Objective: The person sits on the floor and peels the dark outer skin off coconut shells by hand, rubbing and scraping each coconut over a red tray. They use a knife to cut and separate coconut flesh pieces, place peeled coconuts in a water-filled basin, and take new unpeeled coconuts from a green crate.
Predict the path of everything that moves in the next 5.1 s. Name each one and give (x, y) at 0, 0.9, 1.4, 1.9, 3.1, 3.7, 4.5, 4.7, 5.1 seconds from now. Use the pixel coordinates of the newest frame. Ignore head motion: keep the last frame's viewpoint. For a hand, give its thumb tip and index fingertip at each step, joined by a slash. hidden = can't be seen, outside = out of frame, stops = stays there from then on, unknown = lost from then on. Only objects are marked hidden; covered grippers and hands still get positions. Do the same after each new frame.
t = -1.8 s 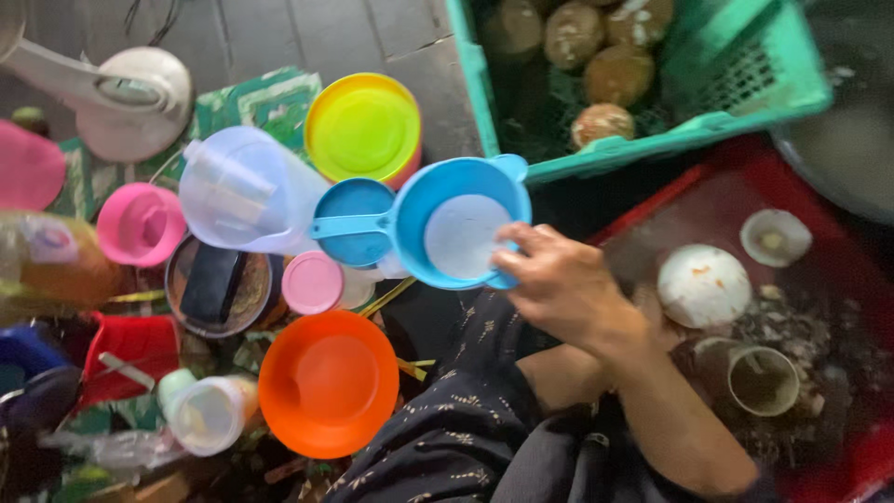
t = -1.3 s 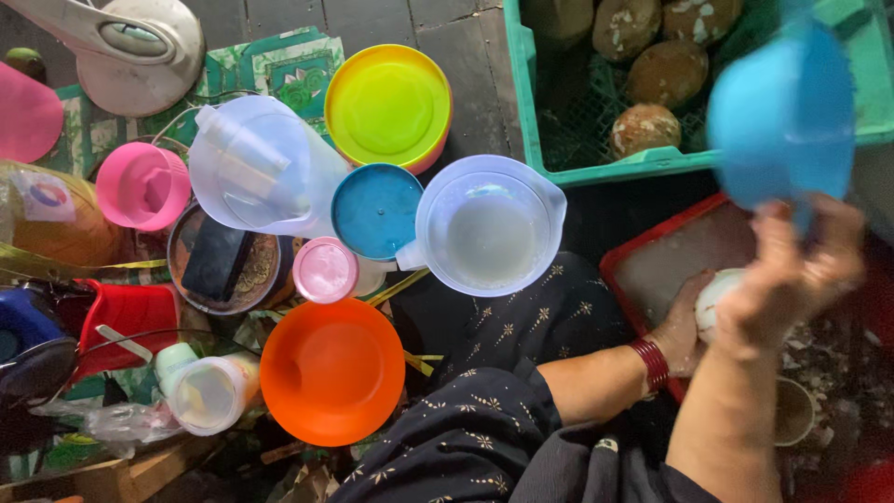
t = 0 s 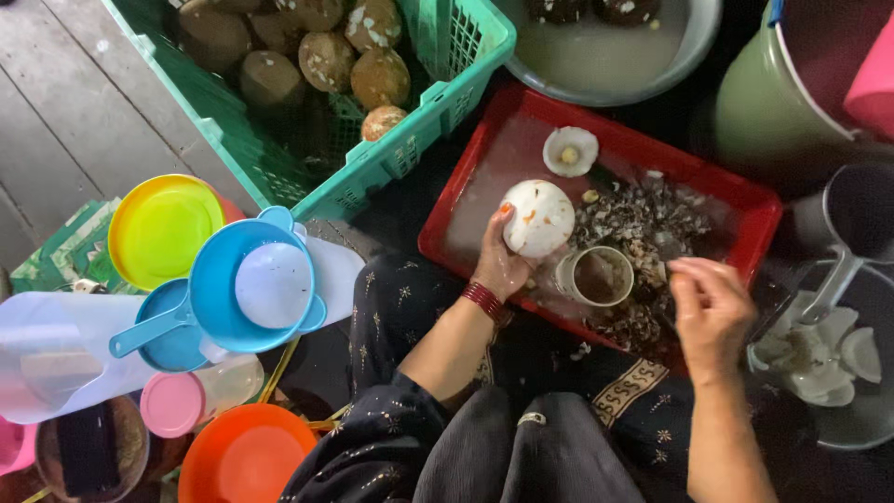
white peeled coconut with orange flecks: (536, 218) (409, 190) (407, 193) (397, 200) stops
round coconut with wet brown skin: (556, 7) (556, 7) (556, 7) (556, 7) (636, 9) (642, 265) (627, 283) (623, 284) (634, 276)
large dark knife: hidden hidden (653, 233) (663, 210) stops
left hand: (504, 207)/(538, 195) (423, 180)/(375, 207) (442, 179)/(376, 199) (569, 164)/(561, 118) outside (661, 306)/(655, 222) (653, 338)/(640, 243) (661, 351)/(647, 256) (659, 321)/(651, 238)
right hand: (679, 274)/(675, 266) (724, 279)/(722, 271) (684, 289)/(700, 252) (668, 293)/(677, 244) (703, 232)/(709, 220) (663, 293)/(693, 262) (684, 281)/(664, 266) stops

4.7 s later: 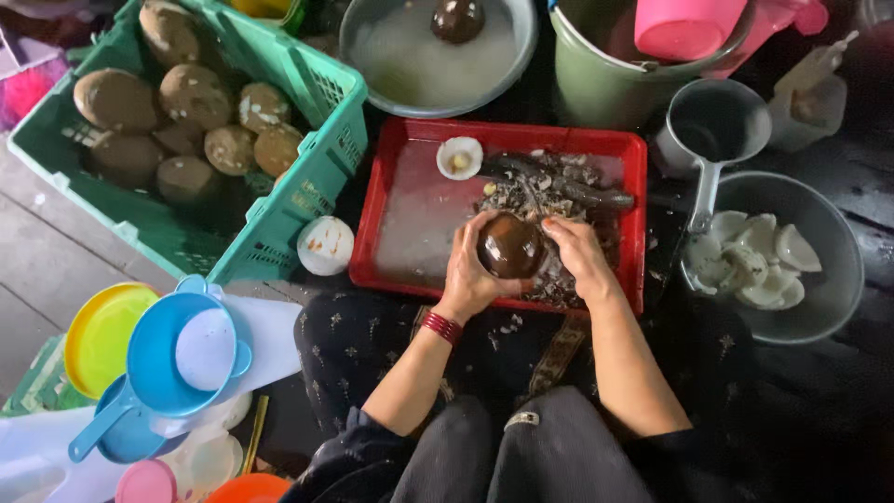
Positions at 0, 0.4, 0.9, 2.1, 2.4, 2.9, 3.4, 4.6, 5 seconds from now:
round coconut with wet brown skin: (510, 246) (513, 232) (509, 216) (508, 218) (509, 221) (502, 222) (507, 224) (513, 218) (513, 218)
small dark-handled peeling knife: hidden hidden (488, 215) (473, 219) (494, 187) hidden hidden (480, 217) (478, 215)
left hand: (535, 285)/(493, 208) (531, 261)/(499, 195) (535, 245)/(513, 191) (529, 249)/(499, 196) (529, 258)/(506, 194) (521, 240)/(503, 191) (528, 246)/(512, 199) (528, 245)/(509, 189) (530, 242)/(519, 186)
right hand: (548, 226)/(541, 221) (534, 218)/(527, 217) (518, 221)/(518, 206) (507, 232)/(507, 213) (516, 212)/(516, 197) (512, 232)/(513, 223) (523, 210)/(521, 208) (519, 220)/(518, 212) (510, 229)/(511, 215)

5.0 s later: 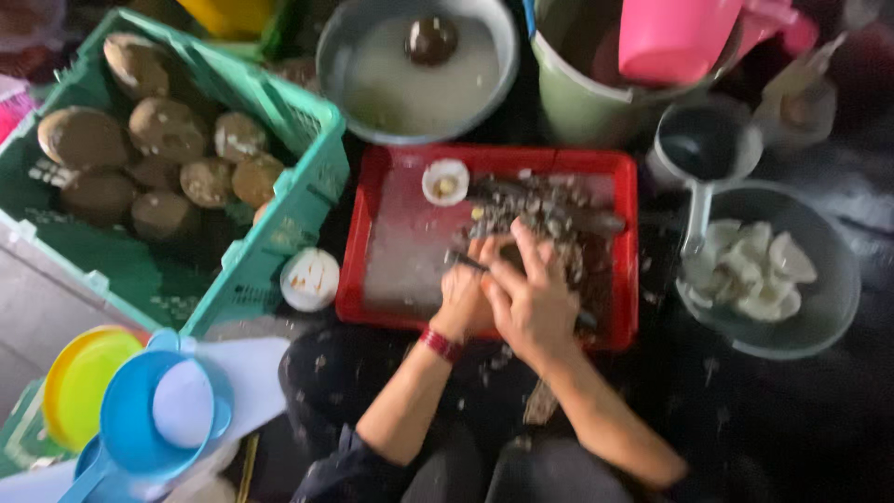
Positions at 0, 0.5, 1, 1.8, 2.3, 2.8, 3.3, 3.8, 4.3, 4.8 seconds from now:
round coconut with wet brown skin: (507, 264) (512, 273) (512, 278) (506, 271) (508, 277) (519, 284) (510, 278) (506, 267) (502, 272) (495, 269)
small dark-handled peeling knife: (469, 263) (481, 279) (480, 277) (477, 273) hidden hidden hidden (470, 264) hidden hidden
left hand: (526, 288)/(512, 231) (528, 294)/(511, 238) (529, 324)/(509, 249) (523, 289)/(504, 238) (530, 315)/(503, 250) (528, 326)/(515, 252) (526, 315)/(504, 249) (526, 293)/(506, 238) (522, 306)/(498, 235) (513, 284)/(502, 240)
right hand: (504, 277)/(505, 261) (515, 288)/(519, 268) (522, 251)/(518, 238) (505, 295)/(506, 270) (520, 249)/(512, 245) (539, 237)/(529, 237) (522, 244)/(516, 237) (507, 271)/(508, 259) (524, 273)/(531, 264) (507, 270)/(511, 257)

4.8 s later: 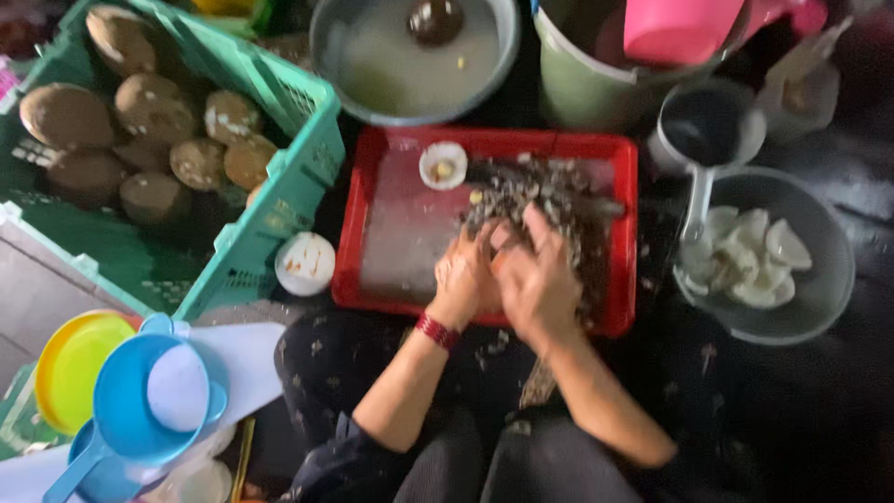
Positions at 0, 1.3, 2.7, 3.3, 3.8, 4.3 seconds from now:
left hand: (515, 267)/(505, 223) (518, 269)/(495, 221) (522, 276)/(518, 222) (514, 274)/(505, 217) (514, 296)/(503, 226) (514, 299)/(499, 228)
right hand: (510, 254)/(513, 240) (490, 248)/(495, 227) (503, 259)/(507, 244) (510, 253)/(509, 240) (522, 228)/(517, 220) (523, 226)/(510, 223)

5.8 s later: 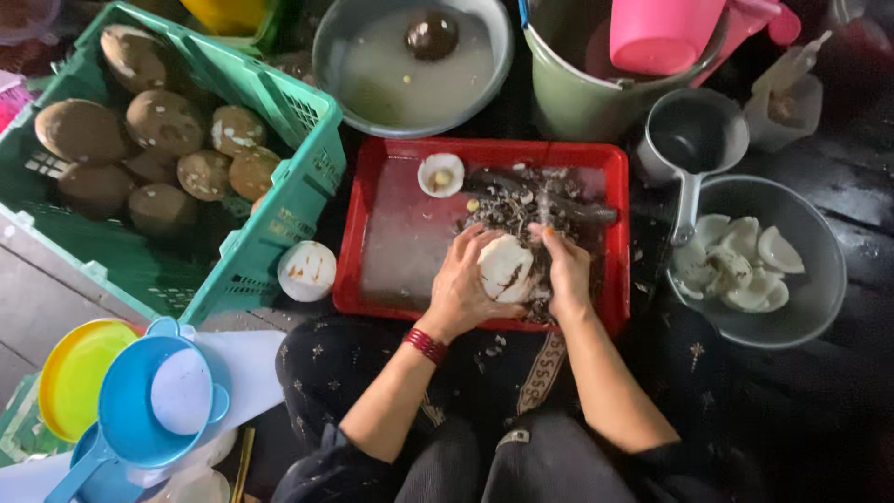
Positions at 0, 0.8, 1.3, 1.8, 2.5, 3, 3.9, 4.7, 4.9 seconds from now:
round coconut with wet brown skin: (507, 270) (502, 271) (505, 261) (510, 267) (506, 251) (512, 267) (504, 260) (503, 259) (497, 254)
left hand: (519, 311)/(498, 235) (521, 309)/(490, 236) (517, 293)/(505, 230) (522, 304)/(511, 235) (523, 277)/(508, 220) (529, 307)/(481, 231) (526, 289)/(497, 228) (520, 285)/(492, 223) (522, 280)/(498, 224)
right hand: (539, 235)/(525, 232) (556, 224)/(542, 220) (517, 239)/(514, 227) (527, 238)/(521, 235) (508, 242)/(513, 230) (545, 236)/(531, 235) (512, 236)/(511, 224) (523, 231)/(510, 232) (522, 233)/(512, 241)

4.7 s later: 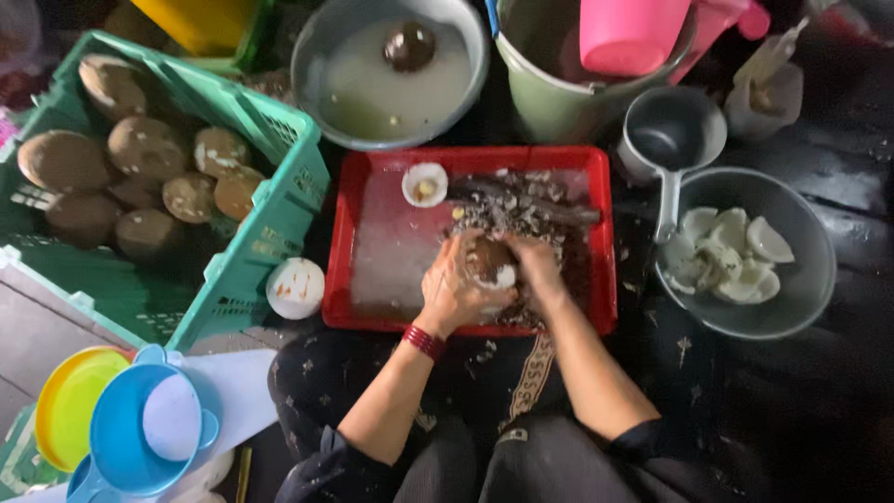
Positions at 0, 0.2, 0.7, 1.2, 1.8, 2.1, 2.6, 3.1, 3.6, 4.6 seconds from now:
left hand: (507, 293)/(476, 231) (509, 287)/(482, 233) (496, 306)/(485, 233) (494, 302)/(468, 237) (494, 299)/(472, 238) (493, 290)/(472, 235) (490, 302)/(464, 243) (491, 293)/(475, 238) stops
right hand: (507, 238)/(496, 239) (506, 240)/(498, 248) (513, 246)/(498, 250) (494, 268)/(492, 254) (489, 242)/(483, 237) (471, 261)/(473, 247) (495, 246)/(489, 244) (492, 259)/(491, 255) (492, 247)/(484, 243) (482, 248)/(485, 241)

